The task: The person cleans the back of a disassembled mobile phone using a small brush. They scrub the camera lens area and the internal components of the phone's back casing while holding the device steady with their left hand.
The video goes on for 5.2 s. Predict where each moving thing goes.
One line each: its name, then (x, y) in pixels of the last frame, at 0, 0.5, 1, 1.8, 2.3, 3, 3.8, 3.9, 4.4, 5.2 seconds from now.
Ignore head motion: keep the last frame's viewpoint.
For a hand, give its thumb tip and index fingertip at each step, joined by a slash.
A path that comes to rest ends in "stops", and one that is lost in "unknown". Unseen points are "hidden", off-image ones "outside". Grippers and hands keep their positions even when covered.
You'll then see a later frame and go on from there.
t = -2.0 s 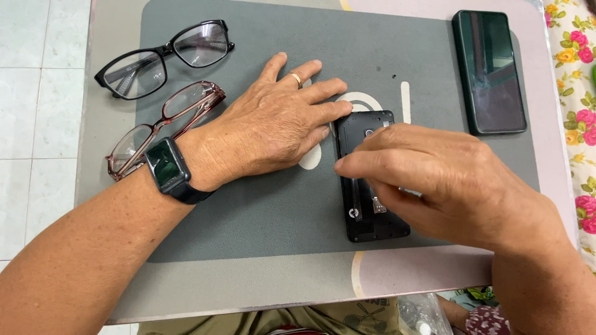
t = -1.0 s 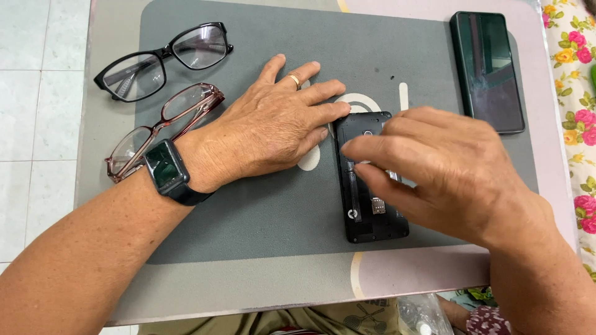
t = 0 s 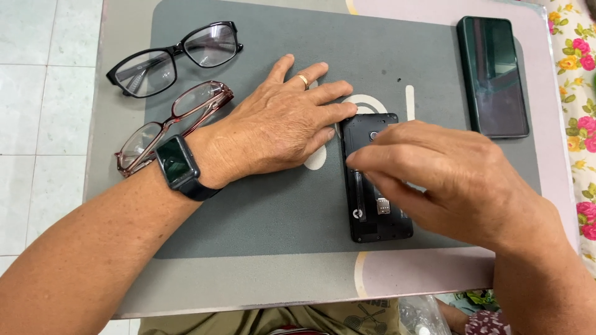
right hand: (370, 165)/(359, 162) (364, 166)/(355, 168) (362, 156)/(343, 148) (374, 164)/(362, 141) (367, 160)/(360, 146) (373, 159)/(349, 149) (368, 156)/(360, 130) (387, 175)/(346, 163) (371, 166)/(355, 154) (367, 154)/(370, 133)

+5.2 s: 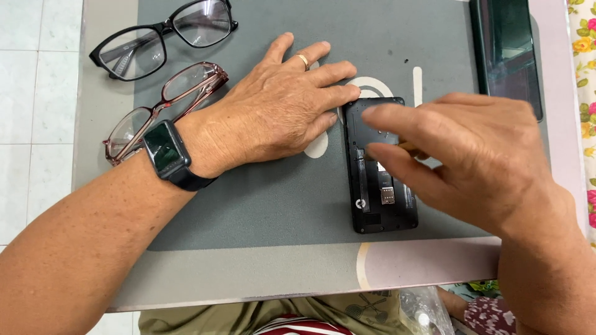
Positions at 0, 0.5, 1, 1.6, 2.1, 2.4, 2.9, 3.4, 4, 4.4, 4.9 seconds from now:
small brass precision screwdriver: (406, 147) hidden hidden (388, 152) (386, 155) (394, 151) (388, 152) (395, 150) (388, 154) (390, 153) (394, 150)
right hand: (370, 140)/(373, 117) (406, 160)/(354, 157) (386, 163)/(360, 152) (376, 151)/(367, 129) (384, 150)/(365, 133) (371, 150)/(369, 131) (379, 149)/(365, 133) (368, 150)/(371, 130) (384, 157)/(365, 130) (379, 152)/(368, 132) (387, 156)/(359, 145)

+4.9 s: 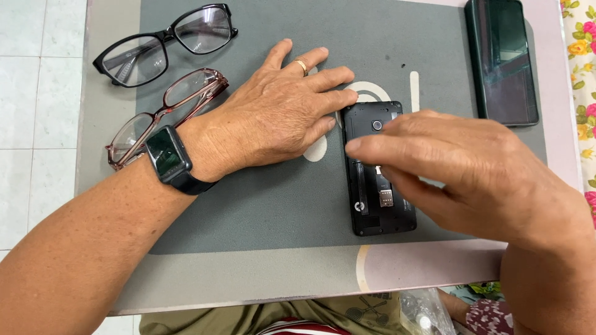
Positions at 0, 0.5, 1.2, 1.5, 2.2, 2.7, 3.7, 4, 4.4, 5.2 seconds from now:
small brass precision screwdriver: (391, 154) (396, 151) (383, 161) (386, 159) (384, 158) (385, 158) (388, 155) (391, 157) (389, 157) (480, 73)
right hand: (383, 160)/(356, 149) (374, 148)/(365, 124) (377, 156)/(358, 139) (367, 161)/(366, 135) (387, 149)/(360, 132) (372, 148)/(363, 137) (369, 156)/(365, 131) (362, 152)/(364, 131) (369, 148)/(362, 129) (460, 41)/(479, 13)

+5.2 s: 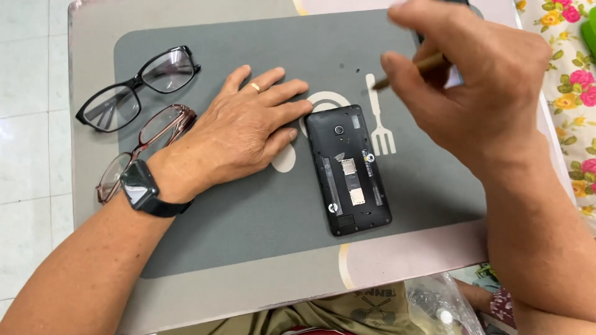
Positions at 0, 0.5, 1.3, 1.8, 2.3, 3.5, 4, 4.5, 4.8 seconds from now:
small brass precision screwdriver: (414, 69) (404, 42) (419, 65) (438, 215) (435, 221) (434, 225) (432, 229) stops
left hand: (292, 131)/(309, 108) (293, 132)/(310, 110) (292, 132)/(310, 108) (301, 118)/(309, 105) (307, 128)/(304, 101) stops
right hand: (392, 44)/(397, 18) (393, 28)/outside (406, 51)/(424, 23) (439, 207)/(471, 181) (436, 213)/(469, 188) (433, 215)/(466, 194) (436, 219)/(464, 202) (434, 216)/(465, 197) (436, 218)/(465, 203)

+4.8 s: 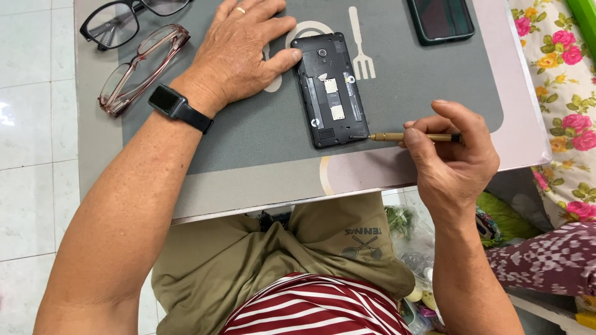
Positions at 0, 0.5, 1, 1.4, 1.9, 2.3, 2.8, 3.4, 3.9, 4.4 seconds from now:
small brass precision screwdriver: (409, 138) (407, 138) (380, 115) (371, 113) (369, 117) (371, 117) (375, 115) (374, 110) (365, 120) (381, 114)
right hand: (411, 128)/(436, 106) (408, 130)/(433, 105) (356, 116)/(350, 95) (348, 116)/(336, 93) (364, 116)/(339, 90) (364, 108)/(339, 87) (356, 108)/(340, 90) (365, 102)/(341, 79) (372, 121)/(336, 102) (355, 104)/(354, 92)

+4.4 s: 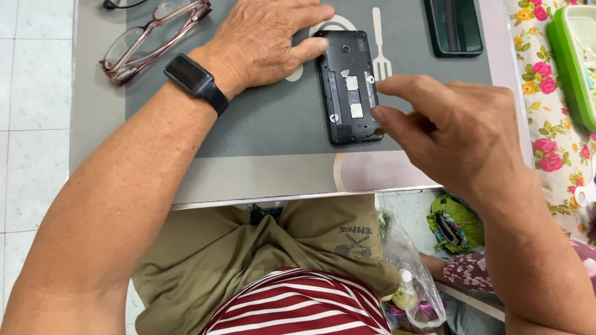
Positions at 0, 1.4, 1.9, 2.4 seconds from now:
small brass precision screwdriver: (408, 117) (393, 131) (407, 118) (399, 123)
left hand: (325, 42)/(330, 15) (328, 76)/(329, 23) (327, 68)/(324, 23) (325, 67)/(321, 17)
right hand: (383, 105)/(385, 92) (406, 101)/(385, 117) (402, 108)/(385, 89) (393, 119)/(377, 103)

